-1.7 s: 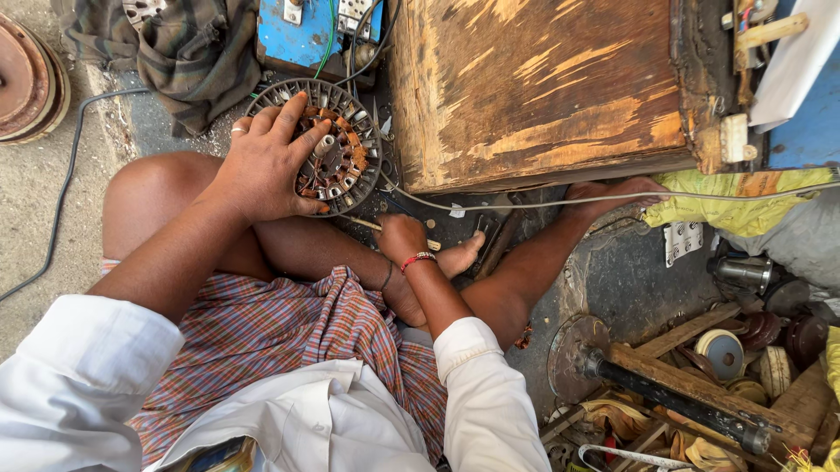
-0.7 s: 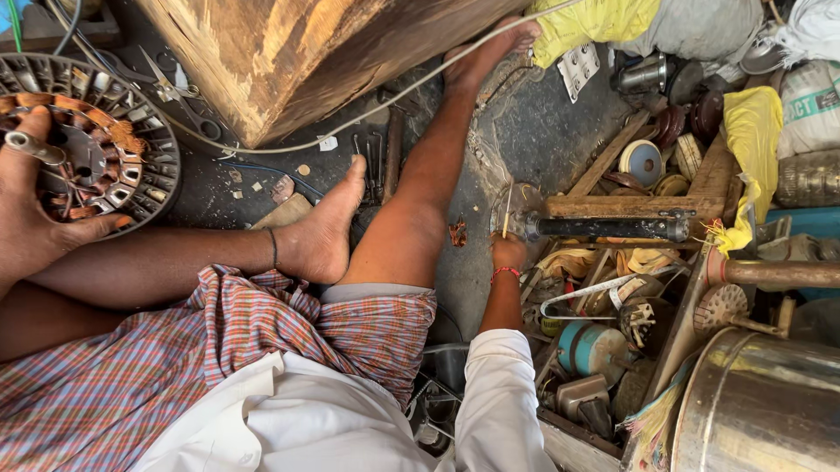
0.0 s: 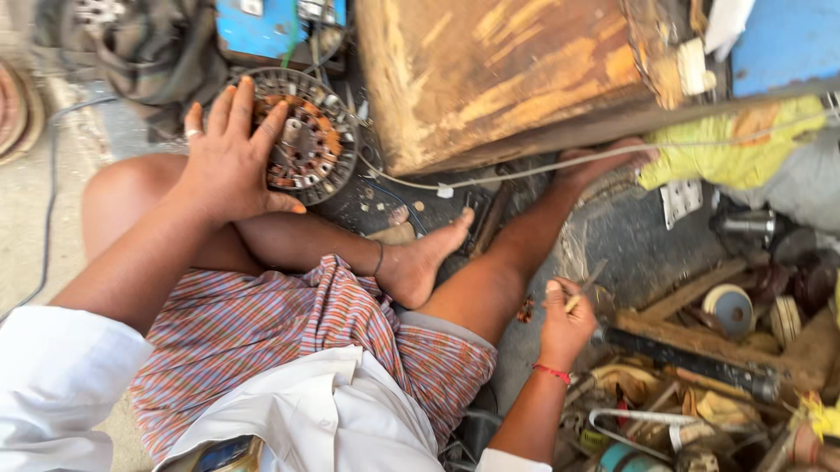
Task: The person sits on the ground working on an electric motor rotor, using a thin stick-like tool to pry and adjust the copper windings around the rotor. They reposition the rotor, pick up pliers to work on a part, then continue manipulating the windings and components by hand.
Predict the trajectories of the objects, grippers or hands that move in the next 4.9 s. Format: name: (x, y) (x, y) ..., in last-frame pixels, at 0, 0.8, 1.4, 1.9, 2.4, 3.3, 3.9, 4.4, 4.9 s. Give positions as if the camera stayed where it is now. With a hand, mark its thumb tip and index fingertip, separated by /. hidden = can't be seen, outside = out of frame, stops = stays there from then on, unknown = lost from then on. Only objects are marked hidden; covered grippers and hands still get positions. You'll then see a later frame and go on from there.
copper-wound motor rotor on black spool: (299, 138) (288, 135) (303, 126) (330, 101) (365, 94) outside outside outside outside
long screwdriver with cream handle: (577, 296) (367, 155) (387, 150) (455, 135) (475, 148) (571, 126) (551, 82) (512, 97) outside
left hand: (298, 210)/(282, 98) (281, 109)/(215, 90) (276, 113)/(223, 71) (273, 87)/(191, 32) outside (128, 395)/outside (136, 394)/outside (131, 394)/outside (120, 394)/outside
right hand: (552, 281)/(554, 279) (330, 135)/(337, 149) (354, 143)/(349, 136) (419, 127)/(406, 100) (438, 129)/(413, 86) (540, 75)/(499, 32) outside outside outside

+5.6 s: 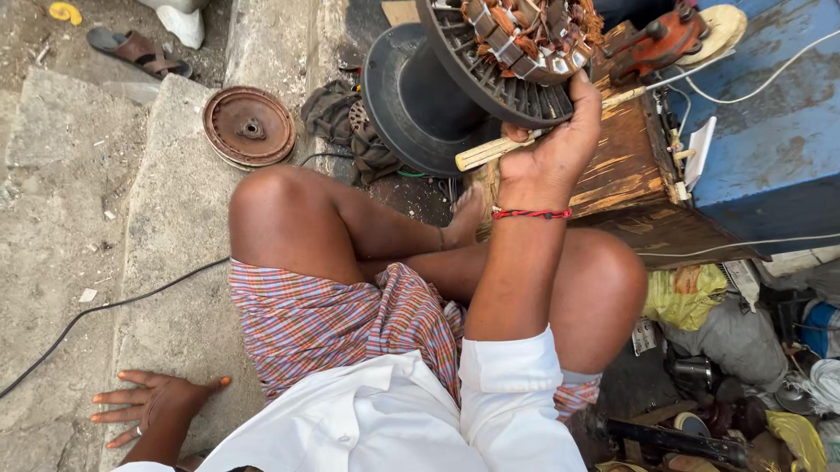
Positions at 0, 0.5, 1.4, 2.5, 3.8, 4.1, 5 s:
copper-wound motor rotor on black spool: (505, 42) (453, 80) (433, 147) (477, 144) (419, 202) (426, 203) (426, 203)
long screwdriver with cream handle: (606, 105) (529, 125) (475, 172) (513, 171) (452, 208) (465, 194) hidden
left hand: (242, 371)/(96, 370) (236, 372)/(86, 370) (202, 183)/(188, 189) (123, 291)/(131, 323) (390, 191)/(377, 183) (389, 192)/(375, 188) (352, 184)/(344, 182)
right hand: (585, 73)/(561, 66) (515, 110)/(497, 95) (463, 162)/(457, 156) (502, 163)/(493, 153) (439, 200)/(433, 205) (455, 191)/(453, 191) (411, 229)/(401, 231)

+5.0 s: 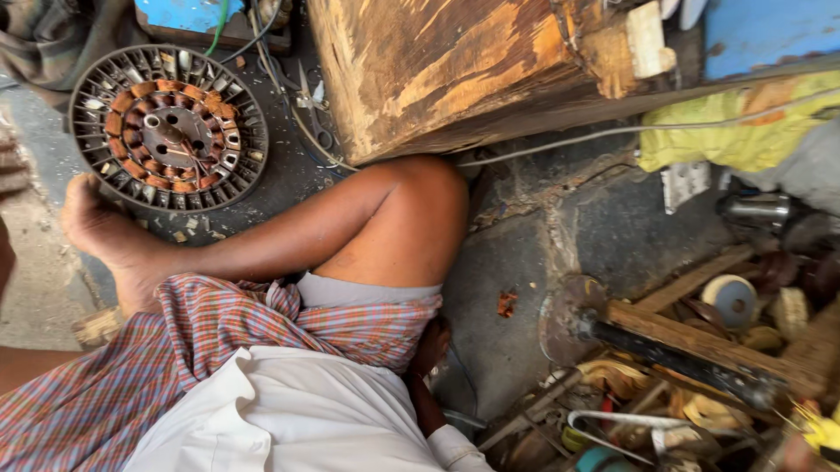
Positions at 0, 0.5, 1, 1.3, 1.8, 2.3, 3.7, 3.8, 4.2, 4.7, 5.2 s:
copper-wound motor rotor on black spool: (168, 128) (168, 128) (168, 128) (168, 128) (168, 128) (178, 120) (187, 131) (186, 131) (177, 167) (176, 183) (174, 182)
long screwdriver with cream handle: hidden hidden hidden hidden (461, 234) (351, 195) (334, 194) (332, 201) (334, 226) (320, 245) (309, 245)
left hand: outside/(18, 129) outside outside/(26, 26) outside (174, 195)/(105, 130) (241, 193)/(163, 65) (226, 203)/(172, 80) (226, 204)/(171, 80) (223, 236)/(161, 119) (218, 253)/(145, 141) (218, 243)/(138, 137)
right hand: (144, 199)/(146, 199) (111, 195)/(111, 191) (415, 308)/(412, 301) (433, 317)/(438, 311) (463, 263)/(464, 249) (387, 229)/(379, 208) (373, 222)/(369, 203) (367, 228)/(363, 209) (373, 250)/(371, 233) (354, 265)/(351, 249) (339, 269)/(343, 256)

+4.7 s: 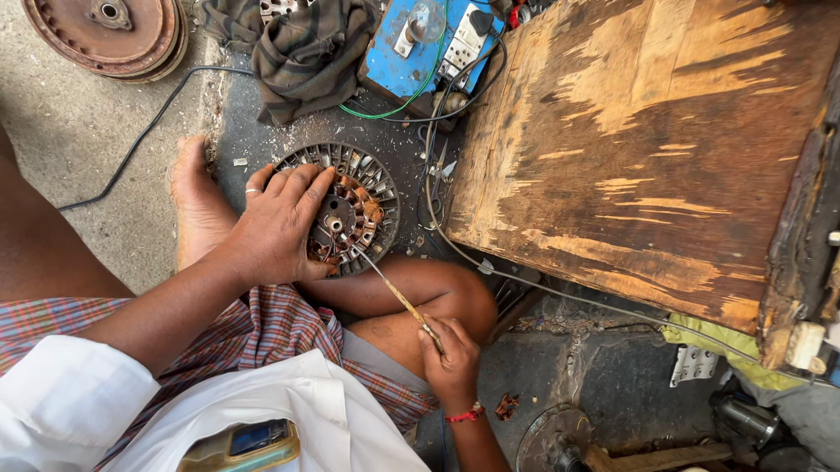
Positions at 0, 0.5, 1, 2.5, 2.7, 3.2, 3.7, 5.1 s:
long screwdriver with cream handle: (402, 299) (394, 296) (408, 269) (286, 189) (256, 219) (253, 215) (283, 188) (431, 306)
left hand: (326, 273)/(326, 168) (331, 265)/(326, 164) (335, 260)/(331, 163) (318, 185)/(295, 155) (324, 202)/(301, 166) (322, 206)/(308, 179) (325, 199)/(316, 180) (332, 265)/(324, 168)
right hand: (422, 329)/(426, 314) (410, 328)/(417, 318) (448, 303)/(452, 300) (361, 234)/(353, 216) (358, 233)/(350, 216) (437, 198)/(435, 194) (529, 381)/(533, 377) (464, 357)/(471, 340)

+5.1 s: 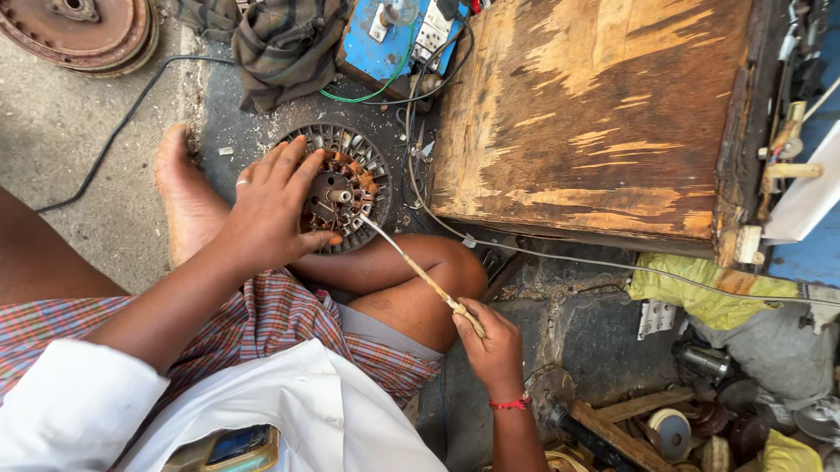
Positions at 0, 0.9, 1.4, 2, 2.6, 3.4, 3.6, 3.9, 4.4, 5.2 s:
long screwdriver with cream handle: (424, 275) (408, 287) (379, 290) (401, 274) (409, 239) (300, 266) (272, 180) (262, 202) (250, 203) (266, 192)
left hand: (330, 243)/(316, 150) (327, 248)/(321, 153) (323, 249)/(329, 149) (343, 244)/(314, 143) (341, 247)/(325, 151) (282, 204)/(310, 221) (305, 171)/(288, 160) (327, 189)/(299, 155) (326, 196)/(301, 166) (312, 178)/(288, 162)
right hand: (459, 317)/(464, 301) (438, 324)/(440, 312) (396, 331)/(400, 322) (426, 315)/(436, 300) (443, 262)/(459, 258) (360, 264)/(361, 248) (362, 225)/(360, 205) (356, 220)/(352, 207) (355, 220)/(353, 208) (377, 235)/(375, 216)

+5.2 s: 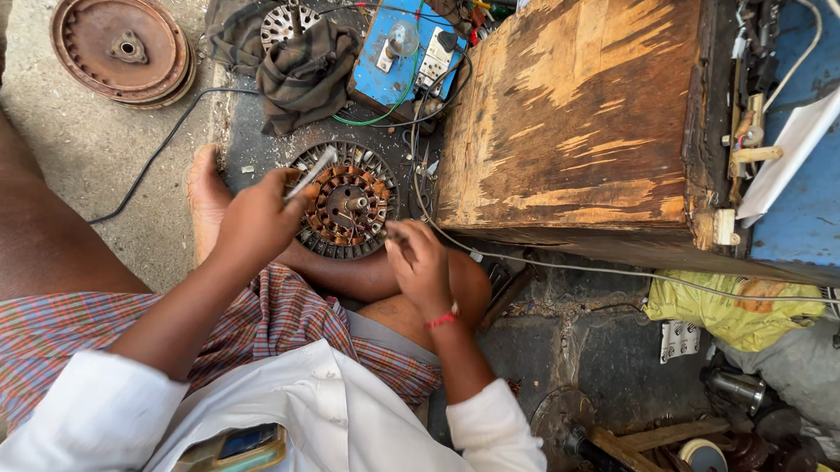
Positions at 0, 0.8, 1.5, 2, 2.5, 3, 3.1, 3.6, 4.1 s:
long screwdriver with cream handle: (282, 202) (405, 312) (412, 271) (420, 250) (408, 254) (399, 240) (402, 239) (407, 229) (452, 256)
left hand: (323, 188)/(303, 176) (329, 250)/(320, 202) (348, 224)/(351, 189) (351, 219)/(354, 194) (342, 241)/(343, 214) (346, 252)/(334, 194) (345, 251)/(335, 191) (350, 248)/(346, 188) (352, 224)/(336, 194)
right hand: (383, 243)/(382, 226) (430, 351)/(429, 343) (437, 300)/(439, 291) (457, 271)/(456, 263) (439, 265)/(445, 259) (431, 254)/(437, 247) (435, 254)/(441, 247) (448, 243)/(454, 239) (475, 285)/(481, 277)

